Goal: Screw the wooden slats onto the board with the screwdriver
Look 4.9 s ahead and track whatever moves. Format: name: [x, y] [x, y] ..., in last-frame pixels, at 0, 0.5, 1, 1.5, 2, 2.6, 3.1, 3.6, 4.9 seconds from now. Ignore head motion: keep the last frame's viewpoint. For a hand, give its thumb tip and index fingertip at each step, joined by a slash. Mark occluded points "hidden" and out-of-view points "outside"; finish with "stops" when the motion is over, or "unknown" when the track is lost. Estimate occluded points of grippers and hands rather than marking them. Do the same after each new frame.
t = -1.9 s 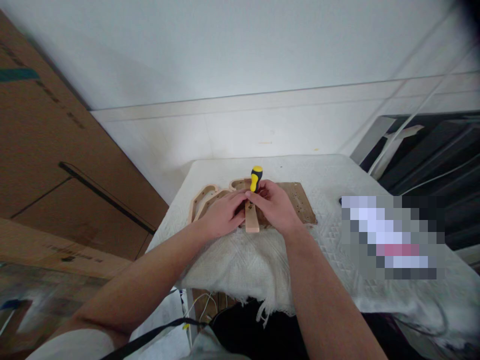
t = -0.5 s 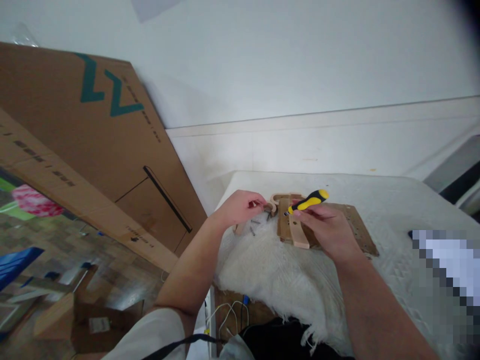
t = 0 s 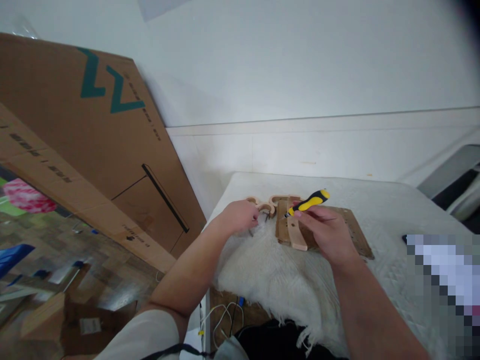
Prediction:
yellow and black screwdriver: [308, 203] [325, 195] [315, 202] [312, 206] [311, 201] [319, 195] [317, 194] [319, 194] [313, 193]
small dark screw: [265, 219] [278, 214] [291, 209] [293, 211] stops
left hand: [255, 222]/[253, 223] [273, 212]/[271, 214] [288, 212]/[292, 211] [291, 209]/[295, 207] [291, 212]/[295, 205] [294, 212]/[295, 213] [296, 213]/[297, 216] [295, 212]/[294, 215] [295, 212]/[292, 220]
right hand: [293, 212]/[292, 210] [312, 200]/[310, 201] [311, 208]/[306, 212] [309, 209]/[306, 218] [307, 206]/[302, 213] [306, 201]/[303, 196] [304, 201]/[301, 198] [306, 200]/[303, 195] [304, 203]/[299, 197]

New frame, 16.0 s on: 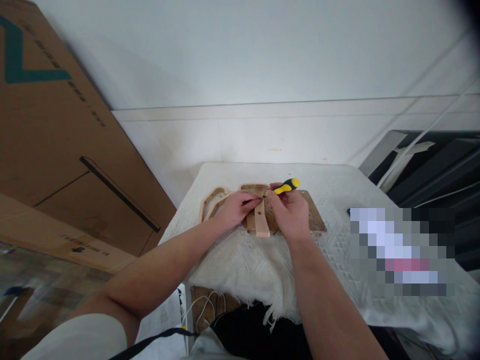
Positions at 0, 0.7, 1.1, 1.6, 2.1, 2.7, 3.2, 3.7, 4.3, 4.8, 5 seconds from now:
yellow and black screwdriver: [284, 187] [284, 189] [283, 188] [278, 184] [281, 184] [281, 185] [282, 184] [276, 185] [269, 174] [260, 178] [261, 174]
right hand: [269, 191]/[268, 187] [269, 192]/[269, 190] [269, 192]/[269, 190] [264, 192]/[265, 191] [266, 190]/[267, 190] [267, 191]/[269, 192] [266, 190]/[272, 196] [264, 191]/[265, 193] [259, 185]/[272, 161] [261, 171]/[263, 166] [259, 169]/[261, 163]

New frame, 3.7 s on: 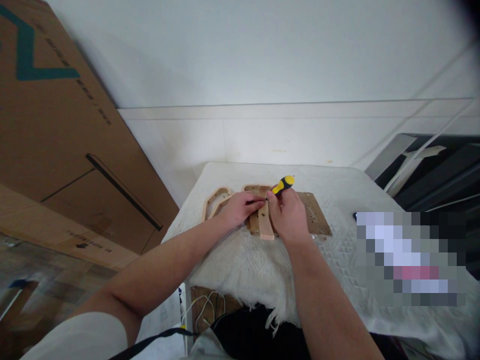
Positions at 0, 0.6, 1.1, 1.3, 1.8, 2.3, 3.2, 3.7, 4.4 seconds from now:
yellow and black screwdriver: [281, 186] [274, 175] [265, 179] [266, 175] [269, 179] [262, 181] [269, 182] [263, 181] [263, 180]
right hand: [269, 192]/[269, 194] [263, 186]/[277, 161] [267, 172]/[268, 166] [265, 170]/[266, 164] [267, 169]/[269, 167] [258, 172]/[262, 170] [259, 172]/[276, 177] [259, 173]/[259, 166] [265, 173]/[261, 161]

